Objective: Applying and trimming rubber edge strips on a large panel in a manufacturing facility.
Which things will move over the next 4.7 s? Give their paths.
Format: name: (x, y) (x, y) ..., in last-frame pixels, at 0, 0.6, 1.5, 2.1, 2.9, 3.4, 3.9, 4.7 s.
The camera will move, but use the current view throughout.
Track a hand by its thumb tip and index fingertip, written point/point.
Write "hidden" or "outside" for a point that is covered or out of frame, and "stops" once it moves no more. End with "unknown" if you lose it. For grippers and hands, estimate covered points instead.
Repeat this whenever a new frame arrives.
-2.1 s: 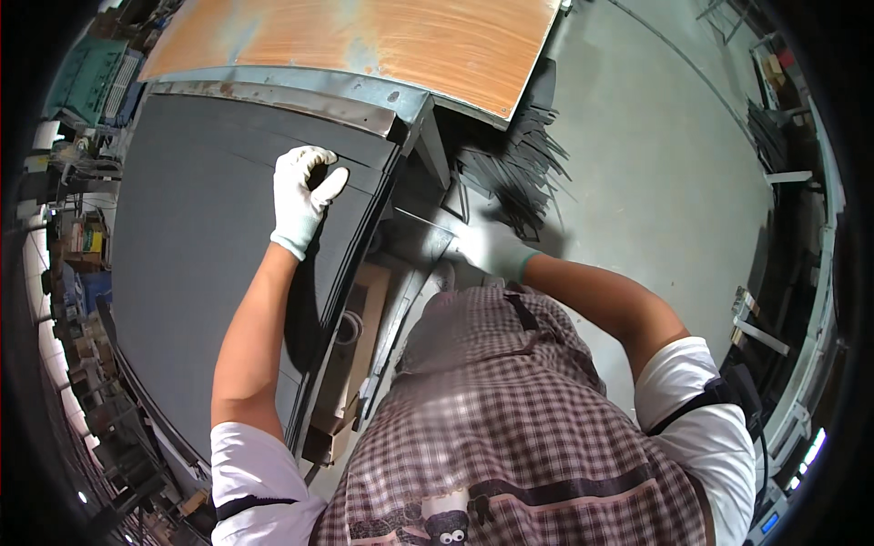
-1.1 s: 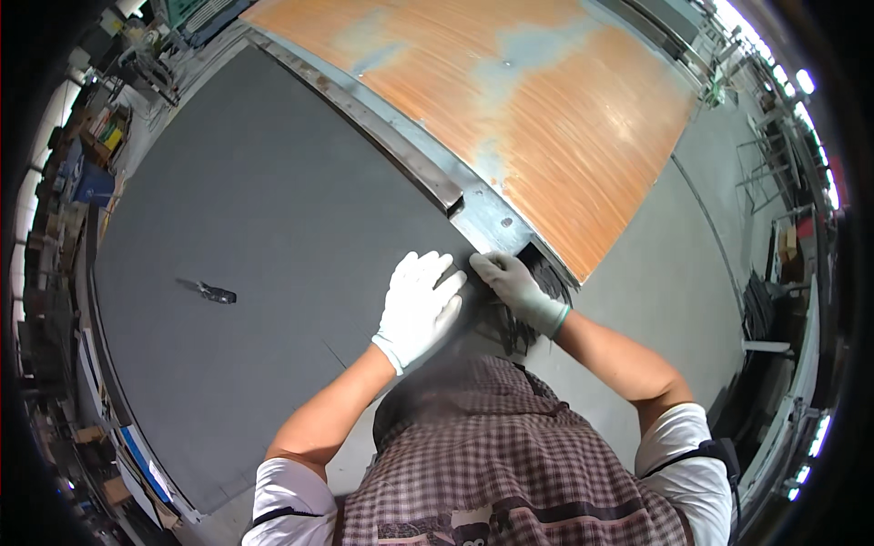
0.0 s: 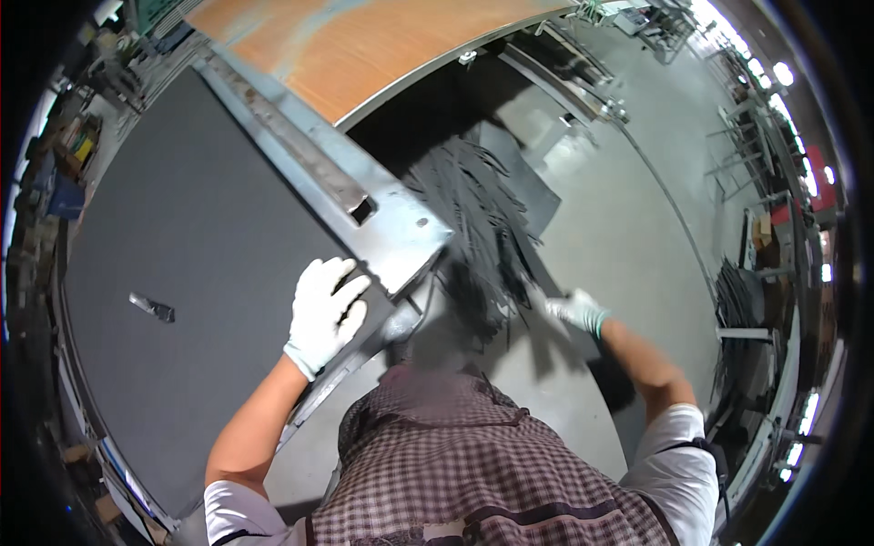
bundle of long dark gray foam strips: (273, 177) (273, 177) (335, 250) (515, 414) (708, 293) (757, 213) (790, 214) (800, 266)
left hand: (358, 304)/(365, 281) (364, 303)/(361, 277) (412, 385)/(415, 359) (400, 306)/(411, 315) (658, 151)/(644, 131) (734, 116)/(731, 122) (788, 172)/(784, 174) (805, 288)/(803, 287)
right hand: (547, 303)/(559, 287) (381, 283)/(392, 280) (465, 372)/(455, 354) (627, 495)/(616, 480) (741, 393)/(729, 381) (769, 332)/(758, 329) (783, 295)/(773, 295) (782, 230)/(775, 235)

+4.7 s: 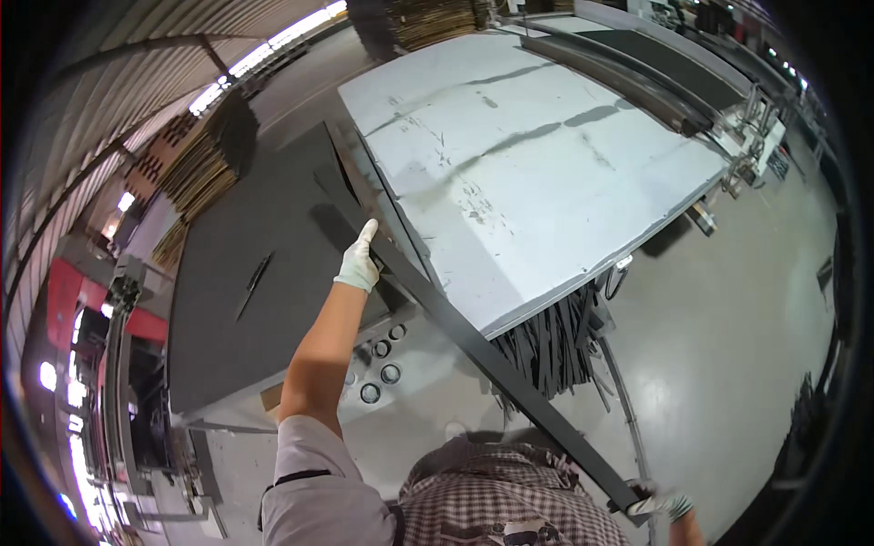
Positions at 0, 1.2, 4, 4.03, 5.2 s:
bundle of long dark gray foam strips: (467, 339) (468, 406) (459, 391) (462, 390) (453, 397)
left hand: (373, 220)/(378, 231) (422, 291)/(428, 301) (412, 269)/(414, 268) (417, 263)/(420, 262) (400, 373)/(417, 377)
right hand: (630, 514)/(616, 496) outside outside/(518, 540) outside/(528, 538) outside

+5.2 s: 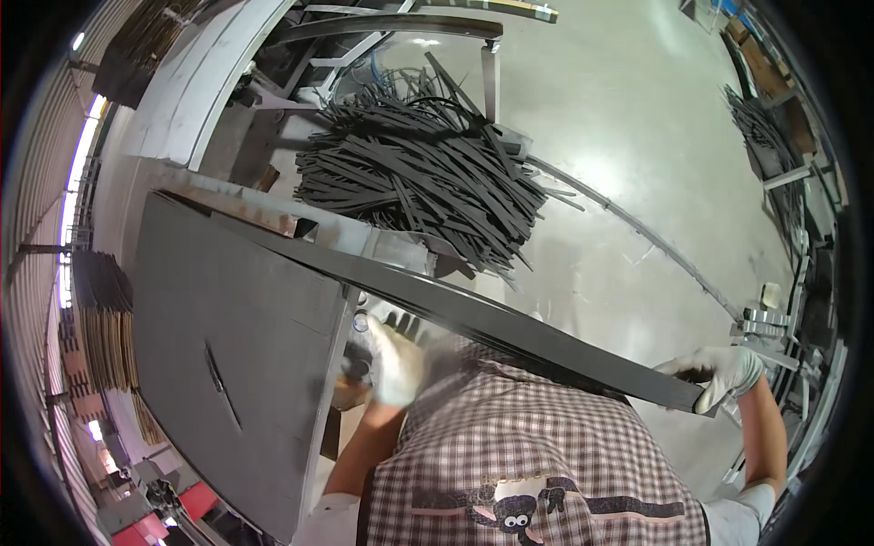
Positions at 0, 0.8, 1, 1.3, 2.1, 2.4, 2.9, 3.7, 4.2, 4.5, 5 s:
bundle of long dark gray foam strips: (430, 300) (413, 282) (405, 277) (390, 274) (362, 277) (328, 266) (362, 272) (261, 219) (257, 217) (267, 223) (267, 224)
rusty square steel tube: (239, 209) (239, 209) (239, 209) (239, 209) (221, 192) (216, 189) (252, 203) (232, 185) stops
left hand: (361, 325)/(380, 314) (368, 262)/(399, 256) (366, 256)/(397, 249) (345, 260)/(379, 253) (288, 217)/(291, 213) (277, 216)/(281, 210) (341, 243)/(346, 236) (308, 211)/(313, 206) (335, 251)/(317, 228) (368, 265)/(337, 240) (373, 266)/(336, 247)
right hand: (698, 420)/(657, 378) (654, 377)/(625, 329) (626, 372)/(596, 322) (593, 371)/(565, 324) (570, 390)/(542, 337) (511, 373)/(483, 316) (521, 347)/(506, 304) (374, 267)/(380, 246) (354, 228)/(344, 211) (298, 207)/(288, 192) (342, 260)/(324, 241)

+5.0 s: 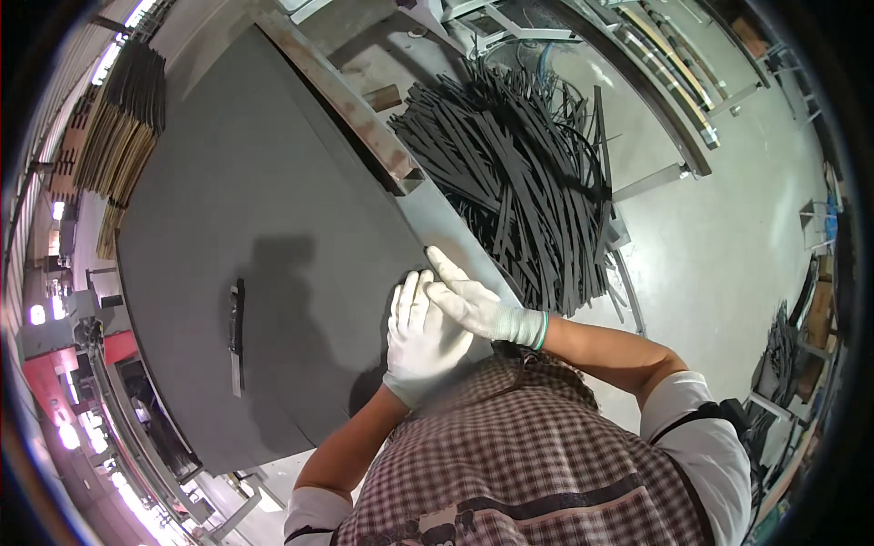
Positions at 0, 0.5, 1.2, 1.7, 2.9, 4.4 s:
bundle of long dark gray foam strips: (366, 191) (358, 167) (334, 126) (330, 122) (365, 109) hidden
long knife with black taped handle: (236, 334) (236, 334) (236, 334) (236, 334) (236, 334) (180, 257)
left hand: (464, 330)/(439, 287) (472, 333)/(447, 286) (484, 330)/(470, 288) (485, 334)/(473, 289) (479, 320)/(478, 289) (230, 442)/(228, 430)
right hand: (438, 308)/(426, 262) (384, 223)/(394, 188) (345, 151)/(364, 131) (337, 141)/(355, 123) (269, 46)/(286, 45) (198, 224)/(195, 211)

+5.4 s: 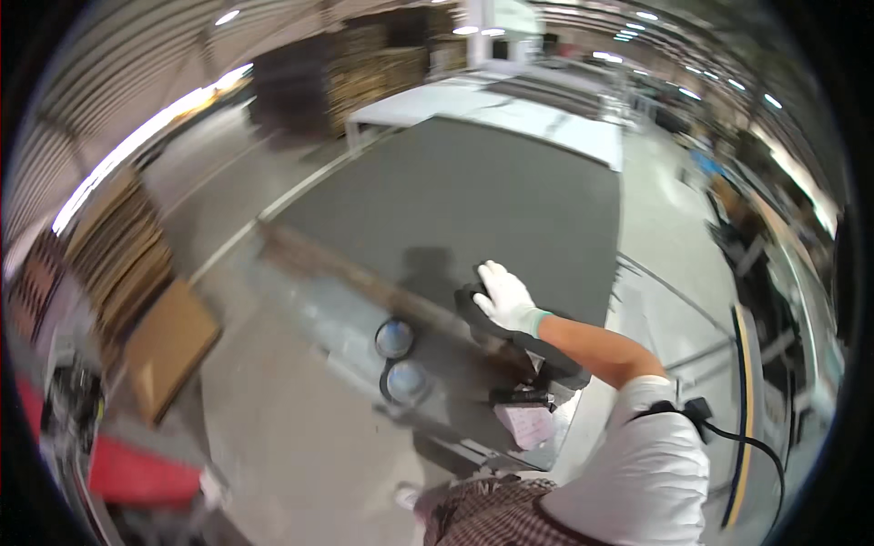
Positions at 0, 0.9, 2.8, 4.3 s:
rusty square steel tube: (382, 293) (382, 293) (455, 287) (360, 203)
stack of large dark gray foam sheets: (471, 212) (471, 212) (471, 212) (422, 185)
left hand: outside (247, 246)/(248, 242) (508, 141)/(513, 138) (498, 141)/(507, 136)
right hand: (482, 297)/(488, 268) (381, 249)/(391, 232) (385, 324)/(376, 351) (323, 244)/(312, 264)

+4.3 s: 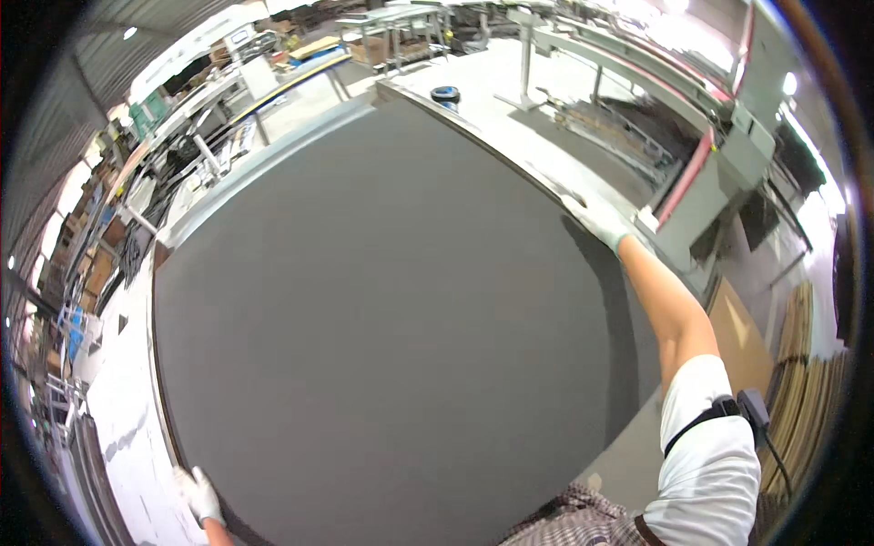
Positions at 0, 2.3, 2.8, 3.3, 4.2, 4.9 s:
rusty square steel tube: (160, 382) (149, 397) stops
rusty square steel tube: (503, 153) (559, 200) stops
long wide rusty metal bar: hidden outside outside (510, 526) (423, 487) (366, 451)
stack of large dark gray foam sheets: (382, 300) (363, 373) (363, 373) (363, 373) (335, 342) (278, 316)
left hand: (196, 470)/(178, 469) outside outside outside (205, 543)/(203, 533) (177, 508)/(183, 495)
right hand: (562, 201)/(567, 184) (802, 434)/(800, 420) (753, 375)/(741, 365) (668, 330)/(644, 329) (659, 253)/(647, 258) (632, 202)/(622, 209)

